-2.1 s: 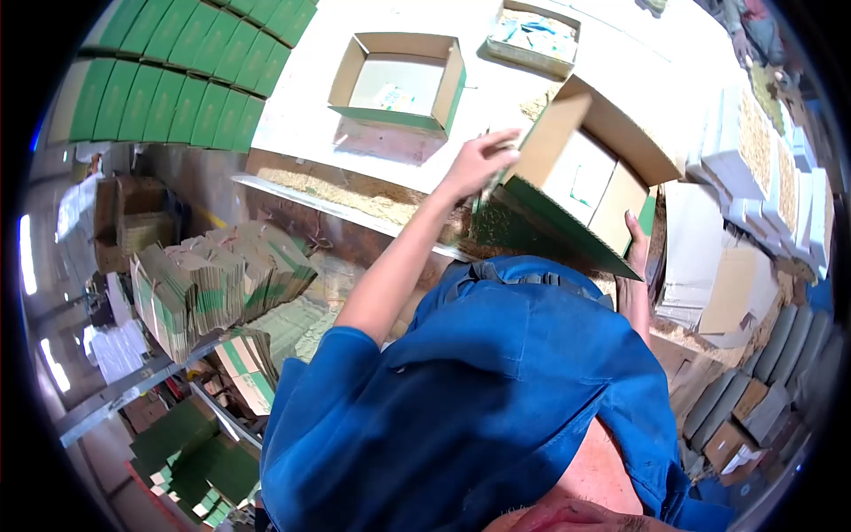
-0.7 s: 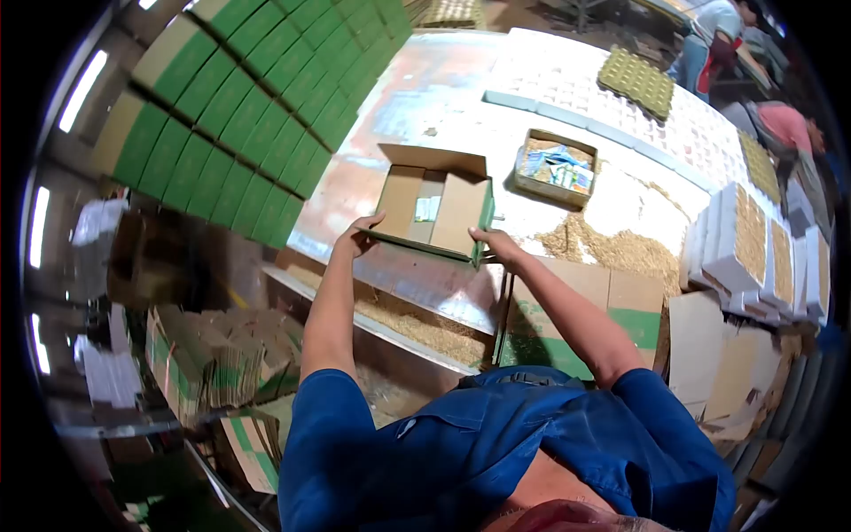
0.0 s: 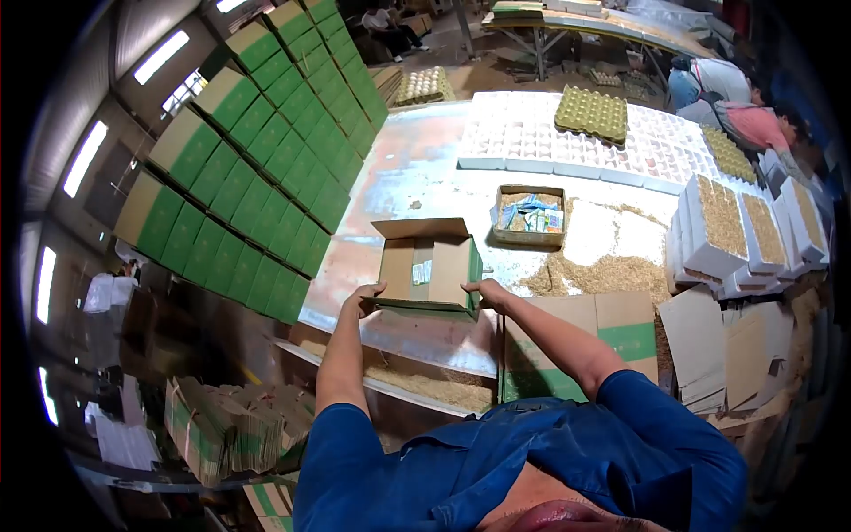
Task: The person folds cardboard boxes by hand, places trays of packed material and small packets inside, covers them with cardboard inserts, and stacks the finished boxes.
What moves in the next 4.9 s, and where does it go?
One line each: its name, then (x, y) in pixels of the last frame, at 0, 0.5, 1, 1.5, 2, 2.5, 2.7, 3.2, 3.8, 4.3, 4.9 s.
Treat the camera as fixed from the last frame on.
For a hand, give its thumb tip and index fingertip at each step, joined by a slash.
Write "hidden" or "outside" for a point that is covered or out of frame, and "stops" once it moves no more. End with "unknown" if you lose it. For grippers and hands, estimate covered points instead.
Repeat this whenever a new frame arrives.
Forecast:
green and brown cardboard box: (580, 344) (575, 347) (573, 347) (592, 341) (604, 360) (608, 353) (603, 340) (590, 346) (587, 339) (585, 346) (595, 354)
left hand: (384, 278)/(390, 288) (414, 332)/(418, 328) (503, 359)/(499, 345) (510, 348)/(507, 334) (529, 363)/(534, 360) (537, 356)/(535, 336) (545, 329)/(546, 283) (562, 413)/(574, 362) (570, 350)/(536, 288) (567, 347)/(560, 301) (534, 303)/(538, 311)
right hand: (461, 284)/(465, 289) (629, 348)/(642, 330) (641, 356)/(653, 340) (685, 323)/(688, 311) (686, 321)/(697, 303) (691, 339)/(700, 303) (677, 336)/(680, 289) (632, 322)/(640, 308) (646, 308)/(641, 296) (639, 391)/(652, 347) (659, 377)/(674, 340)

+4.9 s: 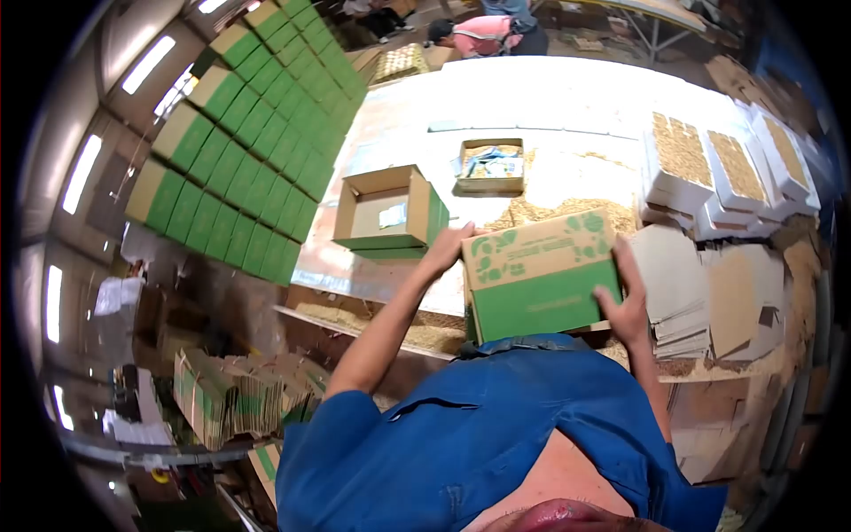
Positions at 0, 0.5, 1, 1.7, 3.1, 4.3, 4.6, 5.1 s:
white foam tray of husks: (678, 157) (678, 157) (678, 157) (689, 179) (546, 276) (545, 292) stops
grey cardboard insert sheet: (668, 273) (668, 273) (668, 273) (668, 273) (668, 273) (667, 268) (665, 261) (666, 252)
left hand: (473, 227)/(483, 238) (495, 253)/(500, 262) (505, 278)/(503, 270) (504, 279)/(502, 265) (481, 252)/(497, 259) (555, 251)/(560, 238) (506, 168)/(501, 163) (512, 171)/(501, 166)
right hand: (599, 288)/(611, 250) (575, 219)/(592, 234) (699, 184)/(699, 199) (711, 207)/(708, 209) (587, 245)/(587, 226) (648, 287)/(666, 256) (645, 284)/(657, 265) (656, 277)/(660, 266)

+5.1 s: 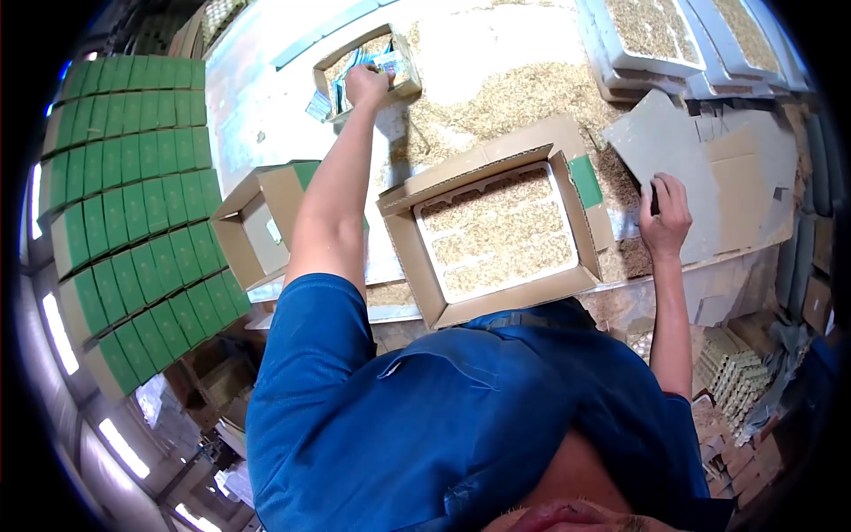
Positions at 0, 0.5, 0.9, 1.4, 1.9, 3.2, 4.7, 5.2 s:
green and brown cardboard box: (489, 229) (489, 229) (489, 229) (489, 229) (489, 229) (490, 240) (253, 233) (249, 235)
grey cardboard insert sheet: (662, 157) (728, 159) (492, 335) (480, 287) (508, 261) (220, 295) stops
small colourful packet: (382, 64) (376, 59) (375, 97) (396, 183) (481, 224) (232, 255) stops
left hand: (393, 74)/(375, 73) (374, 57)/(368, 66) (354, 114)/(356, 116) (369, 217)/(373, 220) (464, 244)/(463, 208) (456, 254)/(415, 221) (244, 266)/(252, 257) (228, 259)/(244, 248)
right hand: (650, 193)/(656, 181) (749, 163)/(750, 150) (588, 306)/(576, 300) (501, 302)/(495, 301) (501, 305)/(488, 269) (526, 234)/(557, 184) (269, 229)/(283, 201) (269, 226)/(297, 217)

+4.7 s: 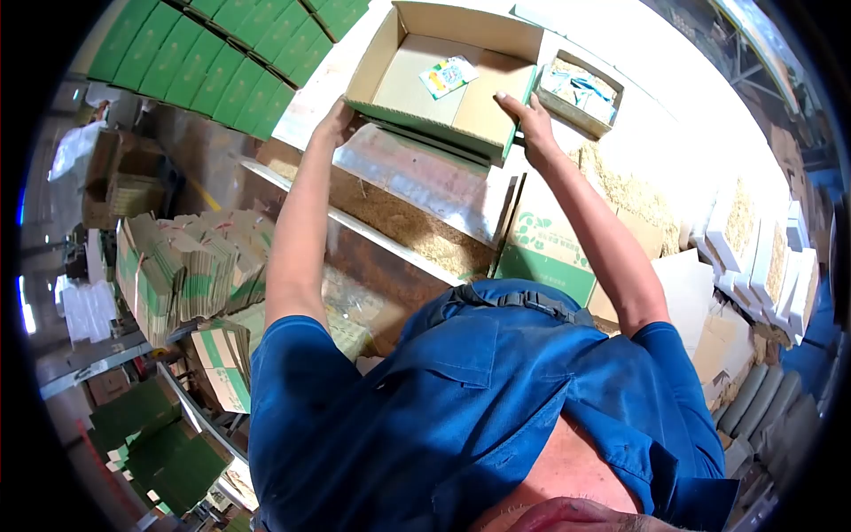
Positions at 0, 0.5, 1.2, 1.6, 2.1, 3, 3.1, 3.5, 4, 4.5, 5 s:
green and brown cardboard box: (572, 249) (572, 249) (572, 249) (571, 246) (572, 240) (603, 261) (606, 264) (610, 263) (611, 249) stops
left hand: (363, 92)/(369, 95) (386, 68)/(396, 79) (383, 68)/(395, 78) (431, 175)/(431, 166) (517, 235)/(517, 222) (547, 241)/(555, 238) (555, 251)/(564, 247) (577, 253)/(572, 238) (611, 235)/(615, 192) (589, 316)/(606, 270) (587, 260)/(589, 203)
right hand: (499, 98)/(509, 95) (487, 95)/(487, 114) (523, 133)/(527, 134) (631, 292)/(649, 283) (640, 283)/(657, 277) (700, 275)/(709, 263) (701, 279)/(709, 264) (696, 293)/(705, 274) (673, 278)/(686, 252) (651, 254)/(658, 242) (692, 247)/(695, 228)

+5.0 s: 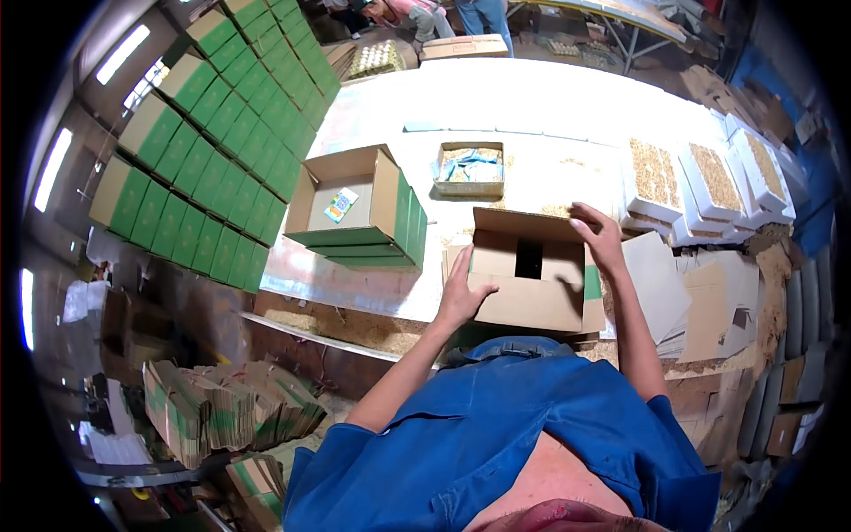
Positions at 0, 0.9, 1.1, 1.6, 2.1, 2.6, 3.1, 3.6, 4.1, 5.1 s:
green and brown cardboard box: (528, 273) (528, 272) (529, 275) (521, 286) (531, 289) (525, 287) (525, 288) (528, 288) (505, 303) (529, 293)
white foam tray of husks: (652, 178) (652, 178) (652, 178) (652, 178) (652, 178) (654, 177) (653, 199) (650, 227) (553, 282) (530, 285)
left hand: (495, 288)/(473, 245) (482, 252)/(482, 232) (467, 204)/(474, 211) (458, 247)/(463, 254) (495, 286)/(487, 269) (485, 287)/(478, 272) (484, 285)/(482, 272) (486, 281)/(481, 265) (477, 267)/(478, 264) (488, 270)/(473, 244)
right hand: (574, 223)/(574, 208) (558, 317)/(572, 297) (587, 260)/(599, 244) (571, 260)/(582, 246) (574, 230)/(582, 244) (645, 189)/(644, 201) (651, 224)/(642, 233) (674, 278)/(668, 269) (612, 314)/(611, 317) (579, 311)/(573, 312)

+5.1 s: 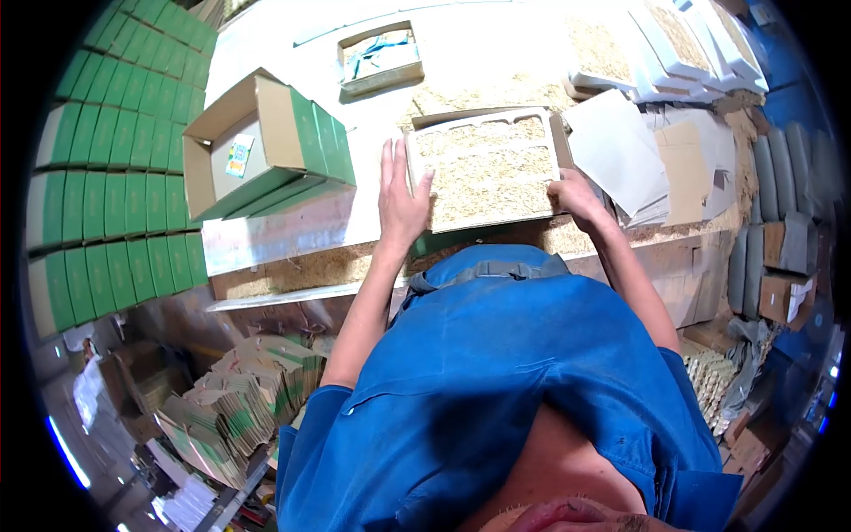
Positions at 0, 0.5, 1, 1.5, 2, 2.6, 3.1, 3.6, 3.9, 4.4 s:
grey cardboard insert sheet: (616, 150) (630, 151) (620, 137) (617, 121) (610, 129) (617, 122) (601, 127) (605, 133) (604, 132) (616, 129)
bunch of small blue packets: hidden hidden hidden (372, 55) (394, 55) (400, 46) (399, 47) (407, 83) (421, 93) (397, 92)
left hand: (428, 168)/(401, 142) (479, 220)/(498, 171) (491, 167)/(495, 145) (386, 67)/(384, 61) (392, 62)/(386, 53) (388, 47)/(382, 48) (385, 52)/(382, 53) (389, 91)/(383, 94) (402, 100)/(391, 104) (377, 105)/(366, 111)
right hand: (550, 190)/(543, 192) (597, 161)/(606, 133) (633, 180)/(629, 158) (636, 167)/(637, 159) (612, 180)/(620, 155) (632, 171)/(634, 158) (606, 165)/(617, 143) (601, 176)/(611, 154) (601, 171)/(614, 150) (636, 155)/(632, 141)

